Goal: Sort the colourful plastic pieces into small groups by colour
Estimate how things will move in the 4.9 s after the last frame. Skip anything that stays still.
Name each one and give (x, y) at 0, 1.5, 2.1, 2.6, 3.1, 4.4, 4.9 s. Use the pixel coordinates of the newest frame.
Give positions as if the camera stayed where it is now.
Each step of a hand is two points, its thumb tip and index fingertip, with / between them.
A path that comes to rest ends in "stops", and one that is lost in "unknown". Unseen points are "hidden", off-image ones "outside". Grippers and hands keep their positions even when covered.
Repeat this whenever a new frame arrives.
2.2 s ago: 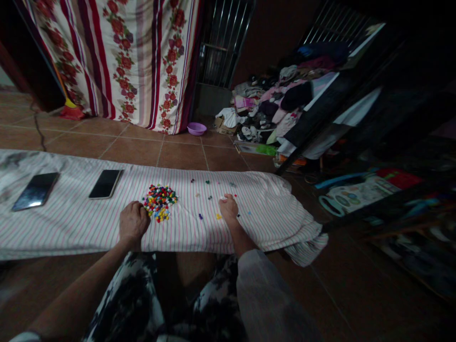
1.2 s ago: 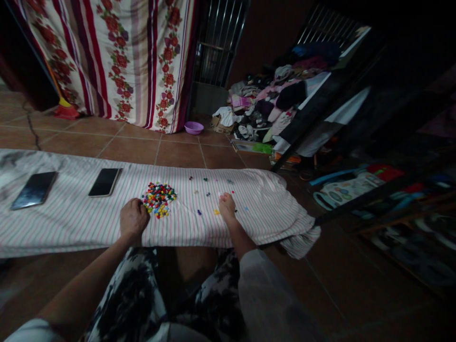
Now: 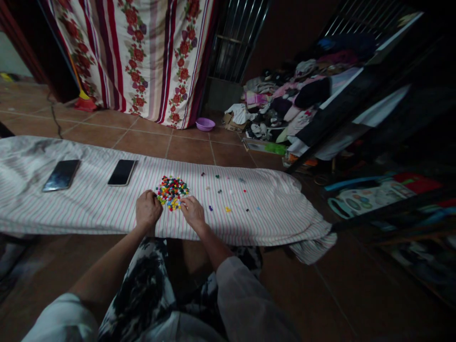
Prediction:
light blue plastic piece: (180, 201) (201, 206) (246, 217) (263, 213) (259, 209) hidden (258, 208)
right hand: (183, 204)/(179, 202) (204, 207)/(200, 212) (249, 216)/(245, 218) (263, 214)/(260, 212) (259, 212)/(257, 207) (246, 203)/(243, 200) (182, 196)/(178, 196)

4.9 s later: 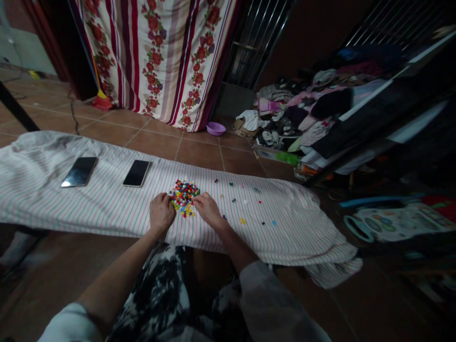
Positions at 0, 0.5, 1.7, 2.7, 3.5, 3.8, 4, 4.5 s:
black plastic piece: hidden (189, 198) (225, 211) (257, 221) stops
right hand: (195, 202)/(191, 201) (192, 199)/(191, 198) (226, 214)/(222, 210) (259, 225)/(254, 221) (259, 224)/(253, 217) (261, 223)/(258, 218) (260, 220)/(257, 216) (206, 208)/(201, 204)

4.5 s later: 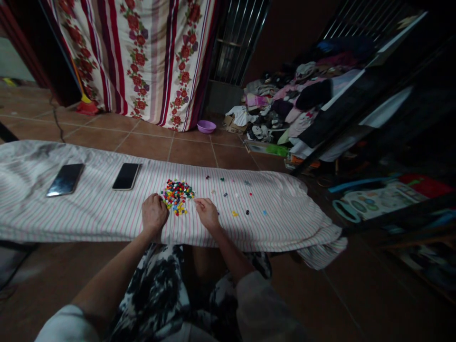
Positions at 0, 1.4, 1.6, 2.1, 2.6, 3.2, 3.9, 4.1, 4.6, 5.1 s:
black plastic piece: hidden (188, 193) (188, 193) (193, 201) (207, 208) (253, 211) (250, 214) stops
right hand: (199, 204)/(193, 201) (190, 197)/(187, 194) (190, 197)/(188, 194) (194, 206)/(191, 202) (210, 211)/(206, 207) (255, 214)/(252, 210) (249, 214)/(248, 211) stops

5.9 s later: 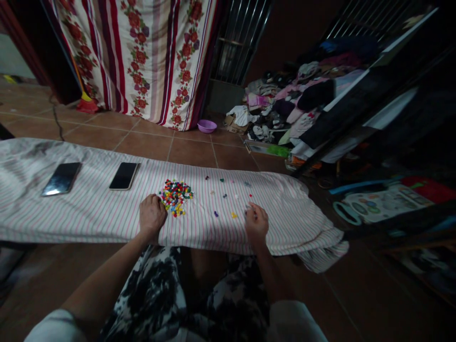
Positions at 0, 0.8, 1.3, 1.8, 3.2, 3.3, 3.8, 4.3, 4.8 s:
black plastic piece: hidden hidden hidden (184, 194) (236, 209) (241, 210) (252, 211) stops
right hand: (249, 209)/(247, 204) (186, 196)/(182, 196) (186, 196)/(184, 195) (186, 196)/(184, 195) (236, 211)/(234, 208) (242, 212)/(240, 208) (252, 214)/(250, 209) stops

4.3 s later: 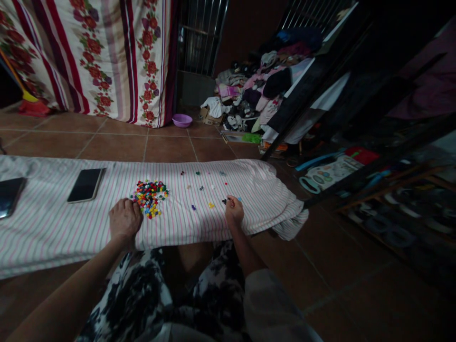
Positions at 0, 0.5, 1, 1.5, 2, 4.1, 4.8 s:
right hand: (230, 202)/(227, 198) (230, 203)/(227, 199) (229, 204)/(225, 199) (229, 205)/(225, 198) (223, 202)/(221, 199) (230, 202)/(227, 198) (178, 197)/(173, 197)

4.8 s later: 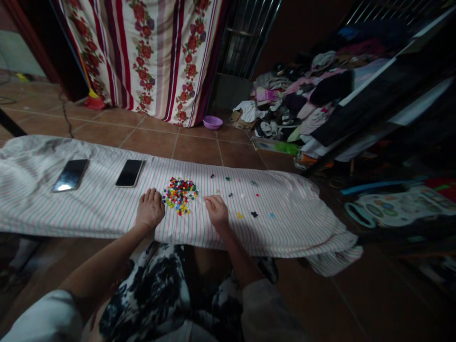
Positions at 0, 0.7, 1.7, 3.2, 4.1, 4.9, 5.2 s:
black plastic piece: hidden hidden (185, 195) (255, 211) (252, 211) stops
right hand: (209, 201)/(203, 199) (185, 196)/(181, 195) (185, 196)/(183, 196) (256, 214)/(250, 210) (254, 214)/(248, 210) (202, 201)/(197, 200) (188, 201)/(183, 200)

